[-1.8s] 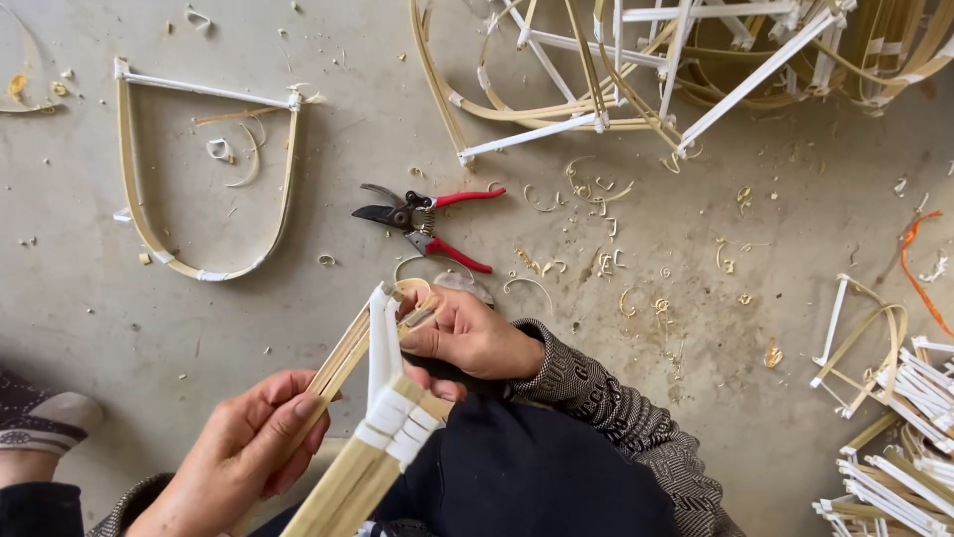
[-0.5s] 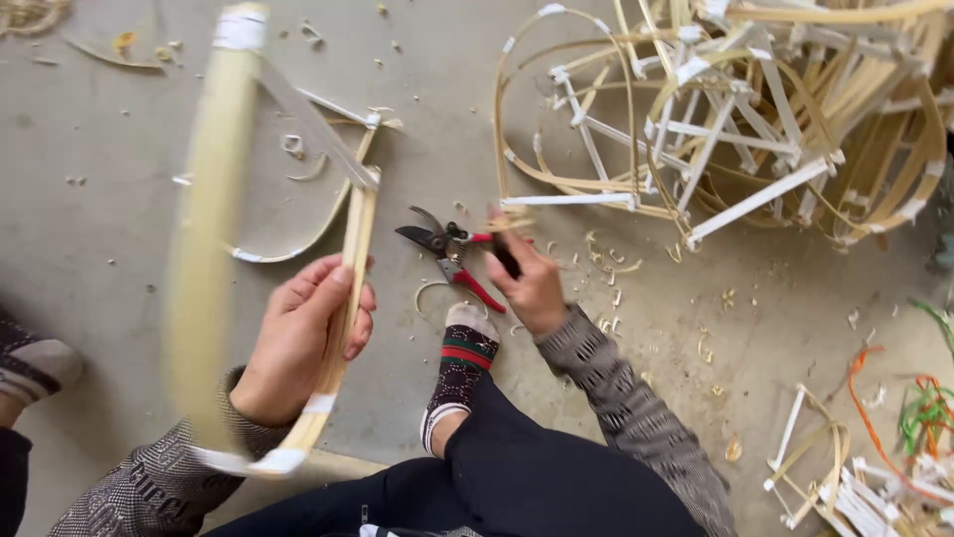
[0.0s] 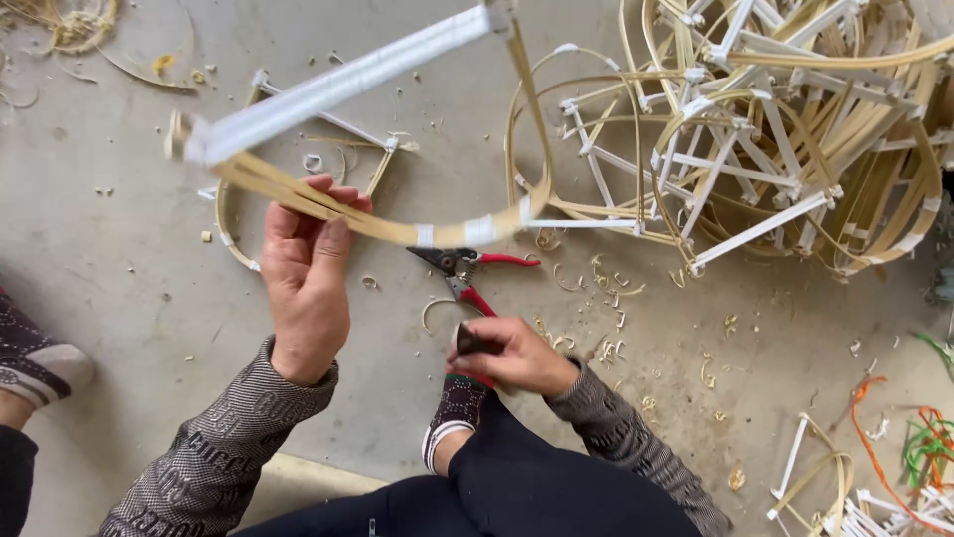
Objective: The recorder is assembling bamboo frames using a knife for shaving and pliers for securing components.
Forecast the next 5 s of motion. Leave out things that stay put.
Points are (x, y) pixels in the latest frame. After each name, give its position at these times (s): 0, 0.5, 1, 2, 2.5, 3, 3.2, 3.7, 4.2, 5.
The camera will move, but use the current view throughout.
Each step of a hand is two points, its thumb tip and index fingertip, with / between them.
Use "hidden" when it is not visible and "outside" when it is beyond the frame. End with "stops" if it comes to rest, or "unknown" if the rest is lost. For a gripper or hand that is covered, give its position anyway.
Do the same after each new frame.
double U-shaped bamboo frame with white crossbars: (365, 221) (483, 290) (467, 266) (496, 377) (545, 366) (543, 371) (506, 398) (525, 391) (472, 397) (414, 401)
dark-bladed knife with wooden handle: (477, 343) (510, 338) (525, 386) (506, 363) (477, 409) (472, 395) (474, 382) (471, 403) (475, 370) (495, 393)
left hand: (337, 219)/(329, 177) (431, 301)/(415, 261) (395, 292)/(423, 276) (376, 326)/(404, 326) (399, 301)/(424, 297) (413, 286)/(438, 288) (373, 331)/(398, 333) (379, 330)/(402, 329) (344, 342)/(368, 344) (320, 376)/(343, 378)
right hand: (463, 364)/(450, 342) (468, 263)/(448, 264) (472, 312)/(451, 269) (492, 325)/(480, 283) (436, 366)/(419, 310) (436, 354)/(425, 288) (448, 356)/(429, 331) (437, 365)/(414, 327) (471, 330)/(457, 288) (467, 346)/(465, 338)

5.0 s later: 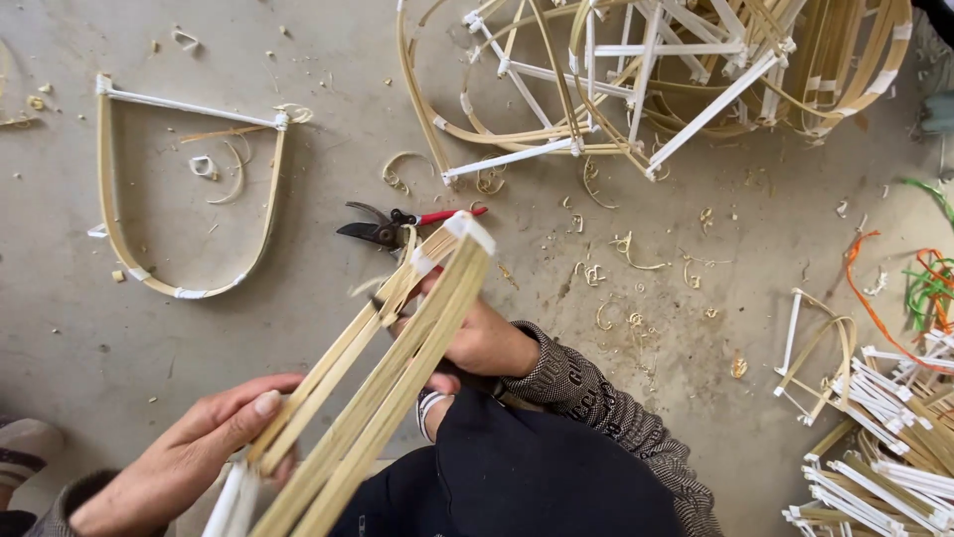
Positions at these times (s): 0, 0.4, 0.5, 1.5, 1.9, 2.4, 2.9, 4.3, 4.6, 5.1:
double U-shaped bamboo frame with white crossbars: (380, 388) (369, 401) (383, 408) (347, 369) (188, 259) (448, 339) (409, 255) (382, 337) (410, 356) (375, 307)
dark-bladed knife with wooden handle: (455, 368) (444, 389) (450, 398) (409, 324) (429, 294) (492, 289) hidden (466, 392) (395, 371) (452, 385)
left hand: (267, 390)/(301, 382) (339, 379)/(373, 346) (333, 386)/(369, 351) (332, 360)/(362, 341) (263, 284)/(269, 265) (356, 293)/(329, 221) (346, 323)/(370, 303) (349, 336)/(371, 308) (340, 359)/(365, 332) (339, 332)/(360, 311)
right hand: (415, 326)/(411, 317) (394, 357)/(374, 330) (388, 367)/(376, 360) (393, 336)/(375, 293) (429, 299)/(440, 232) (486, 207)/(433, 212) (468, 280)/(437, 265) (392, 358)/(381, 298) (383, 362)/(367, 326) (383, 350)/(357, 335)

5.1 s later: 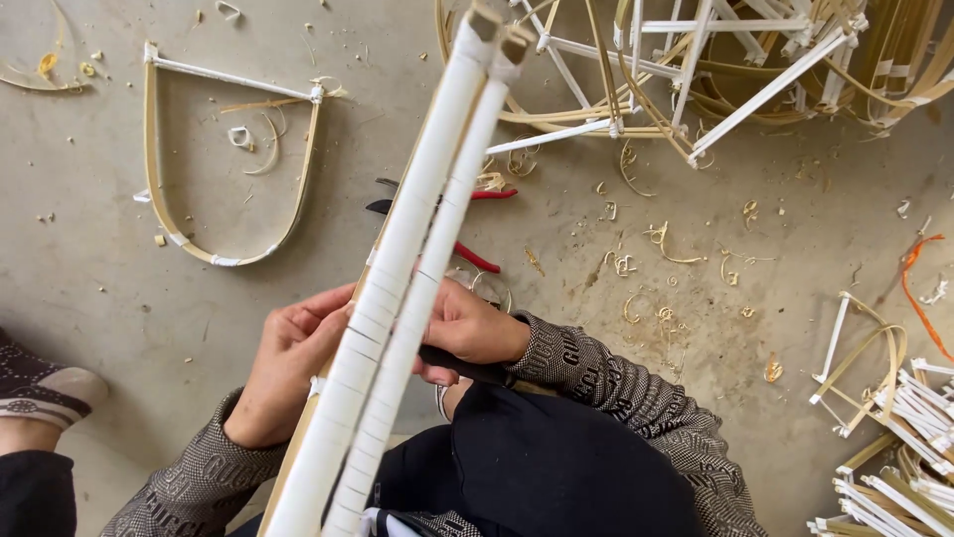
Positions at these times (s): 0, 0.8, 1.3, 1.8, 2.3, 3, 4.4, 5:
double U-shaped bamboo frame with white crossbars: (395, 283) (428, 321) (416, 322) (422, 328) (426, 320) (397, 316) (427, 335) (327, 290)
dark-bladed knife with wooden handle: (470, 367) (413, 348) (482, 370) (417, 351) (414, 350) (466, 380) (427, 360) (430, 289)
left hand: (358, 307)/(380, 287) (352, 315)/(376, 293) (350, 338)/(374, 314) (348, 338)/(375, 313) (356, 333)/(377, 310) (348, 350)/(370, 331) (349, 325)/(376, 298) (338, 319)/(368, 311)
right hand: (401, 328)/(376, 310) (390, 329)/(376, 287) (404, 324)/(377, 303) (399, 326)/(383, 306) (397, 326)/(381, 302) (405, 345)/(387, 312) (391, 335)/(376, 295) (427, 281)/(412, 258)

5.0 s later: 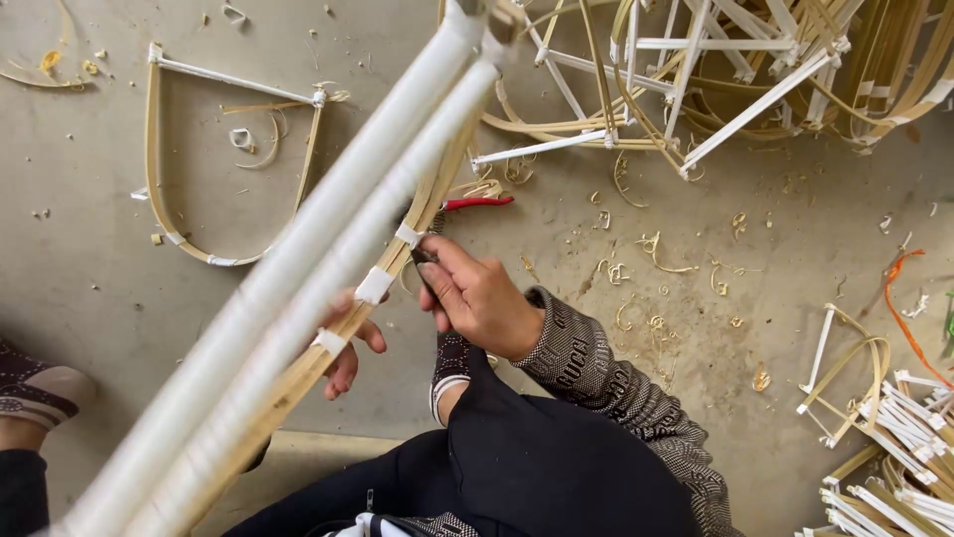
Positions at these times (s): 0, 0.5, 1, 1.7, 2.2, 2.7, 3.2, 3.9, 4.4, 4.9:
double U-shaped bamboo frame with white crossbars: (328, 283) (354, 313) (394, 381) (376, 409) (388, 394) (378, 400) (368, 399) (367, 397) (363, 398) (371, 385)
dark-bladed knife with wooden handle: (429, 283) (495, 360) (498, 369) (466, 379) (488, 381) (483, 376) (477, 384) (473, 373) (473, 381) (482, 377)
left hand: (338, 313)/(367, 306) (344, 316)/(369, 300) (367, 295)/(397, 308) (355, 349)/(385, 356) (369, 317)/(400, 312) (362, 316)/(391, 316) (349, 349)/(376, 331) (351, 343)/(380, 336) (343, 354)/(371, 343) (356, 323)/(374, 317)
right hand: (426, 275)/(412, 252) (428, 297)/(401, 239) (407, 313)/(396, 270) (427, 323)/(412, 330) (405, 332)/(382, 303) (410, 325)/(387, 303) (408, 335)/(380, 318) (410, 326)/(394, 340) (402, 335)/(379, 327) (396, 331)/(370, 316)

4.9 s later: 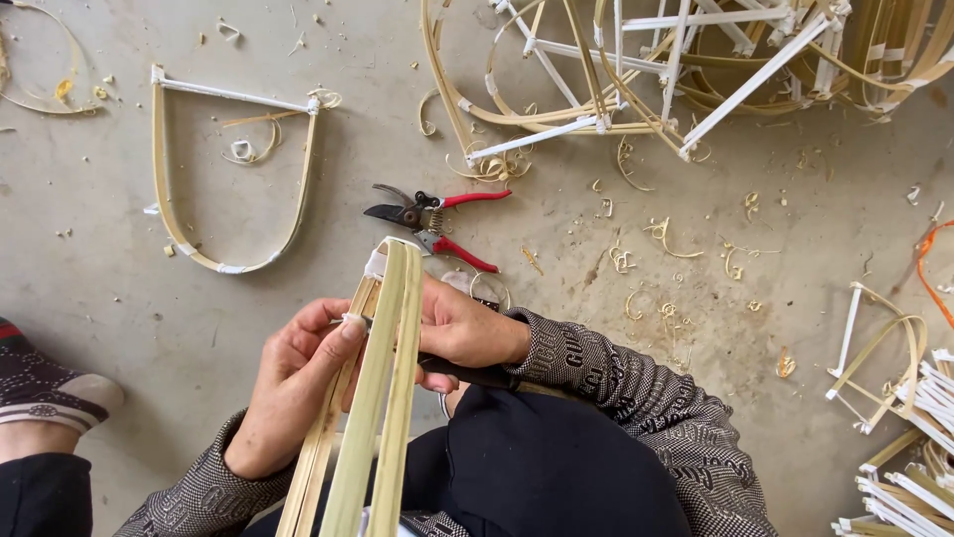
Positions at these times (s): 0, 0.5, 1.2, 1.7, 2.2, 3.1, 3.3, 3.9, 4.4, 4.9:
double U-shaped bamboo frame with white crossbars: (370, 388) (363, 411) (298, 379) (344, 397) (324, 391) (331, 387) (353, 400) (318, 411) (306, 420) (303, 408)
dark-bladed knife with wooden handle: (477, 374) (438, 371) (491, 374) (485, 389) (493, 380) (503, 383) (509, 399) (511, 413) (510, 413) (515, 399)
left hand: (350, 327)/(370, 320) (340, 369)/(354, 353) (355, 306)/(379, 295) (350, 349)/(378, 323) (352, 339)/(380, 315) (359, 319)/(388, 303) (358, 353)/(380, 320) (340, 393)/(363, 355) (356, 375)/(368, 360) (368, 359)/(383, 369)
right hand: (387, 333)/(363, 320) (394, 350)/(374, 347) (396, 320)/(378, 282) (396, 344)/(373, 287) (393, 337)/(380, 302) (397, 333)/(385, 285) (402, 350)/(379, 278) (393, 371)/(363, 316) (394, 371)/(379, 343) (402, 355)/(388, 337)

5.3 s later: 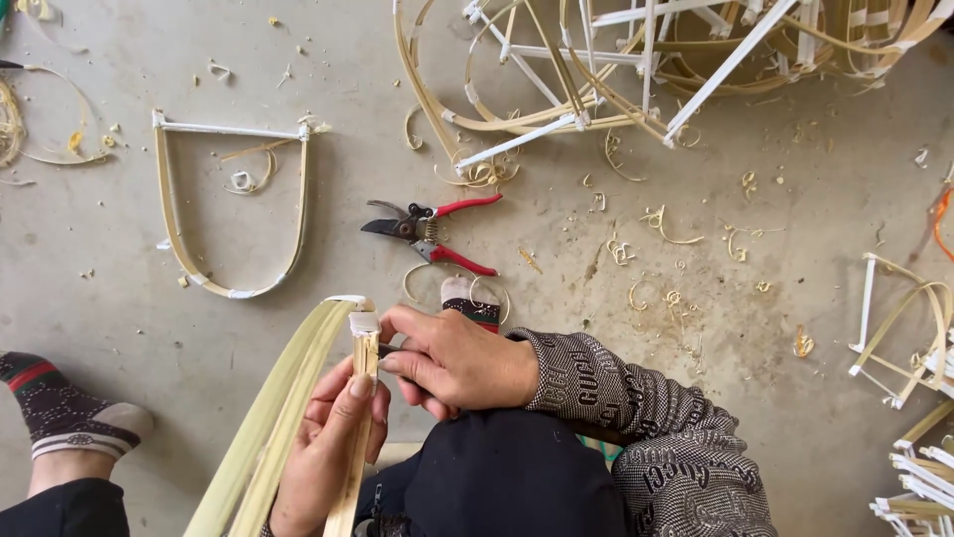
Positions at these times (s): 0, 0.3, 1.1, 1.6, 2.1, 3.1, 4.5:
double U-shaped bamboo frame with white crossbars: (291, 425) (253, 347) (357, 345) (295, 229) (254, 153) (326, 366) (466, 302)
dark-bladed knife with wooden handle: (499, 410) (513, 378) (479, 352) (431, 308) (391, 270) (474, 286) (440, 369)
left hand: (359, 379)/(385, 356) (362, 353)/(385, 337) (348, 336)/(354, 315) unknown
right hand: (391, 362)/(374, 343) (403, 355)/(394, 310) (400, 331)/(375, 306) (400, 320)/(371, 290) (382, 280)/(346, 259) (407, 204)/(371, 200) (404, 344)/(390, 300)

